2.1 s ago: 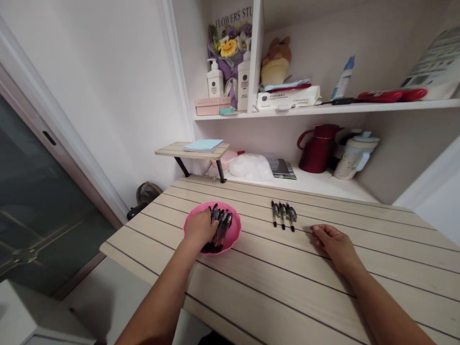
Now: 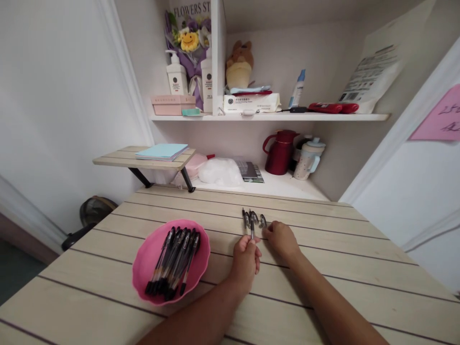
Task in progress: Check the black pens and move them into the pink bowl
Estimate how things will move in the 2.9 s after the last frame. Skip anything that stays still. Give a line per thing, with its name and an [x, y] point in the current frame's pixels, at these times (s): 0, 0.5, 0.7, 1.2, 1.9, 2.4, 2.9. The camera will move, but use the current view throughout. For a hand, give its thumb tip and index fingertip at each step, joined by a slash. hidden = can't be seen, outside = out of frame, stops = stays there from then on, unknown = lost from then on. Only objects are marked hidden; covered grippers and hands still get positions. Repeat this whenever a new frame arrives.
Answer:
black gel pen: [252, 231] [269, 248] [272, 249] [272, 248] stops
left hand: [256, 240]/[259, 242] [268, 256]/[274, 256] [270, 259]/[278, 260] stops
right hand: [266, 231]/[267, 235] [282, 235]/[280, 236] [293, 229]/[290, 228] [283, 234]/[282, 236] [284, 236]/[284, 243] [288, 233]/[279, 231] [287, 235]/[280, 233]

